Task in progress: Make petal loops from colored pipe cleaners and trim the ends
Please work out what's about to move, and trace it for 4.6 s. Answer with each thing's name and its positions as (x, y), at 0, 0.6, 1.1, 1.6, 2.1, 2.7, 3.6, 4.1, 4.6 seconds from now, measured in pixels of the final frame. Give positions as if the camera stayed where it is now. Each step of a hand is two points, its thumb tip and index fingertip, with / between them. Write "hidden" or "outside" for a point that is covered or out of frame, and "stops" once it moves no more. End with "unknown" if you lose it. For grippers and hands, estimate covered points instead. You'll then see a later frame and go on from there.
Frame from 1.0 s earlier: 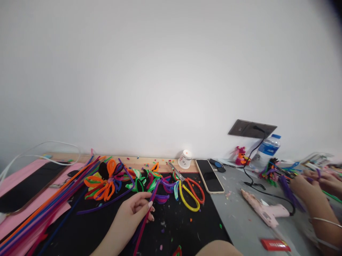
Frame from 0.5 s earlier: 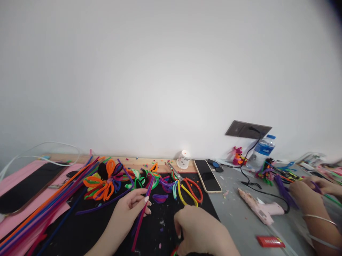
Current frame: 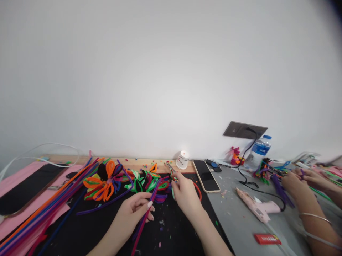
magenta and purple pipe cleaner bunch: (146, 214) (152, 224) (151, 226) (150, 228) (150, 229) (141, 234) (138, 236) stops
left hand: (153, 201)/(152, 197) (160, 211)/(159, 211) (159, 213)/(155, 218) (160, 214)/(155, 231) (159, 220)/(152, 239) (158, 209)/(155, 220) (158, 214)/(156, 226) (156, 217)/(155, 230) (156, 214)/(155, 228)
right hand: (174, 183)/(170, 182) (162, 191)/(165, 195) (162, 188)/(165, 195) (162, 189)/(164, 194) (162, 189)/(164, 195) (159, 202)/(159, 208) (159, 205)/(164, 214) (158, 207)/(165, 217) (158, 206)/(163, 217)

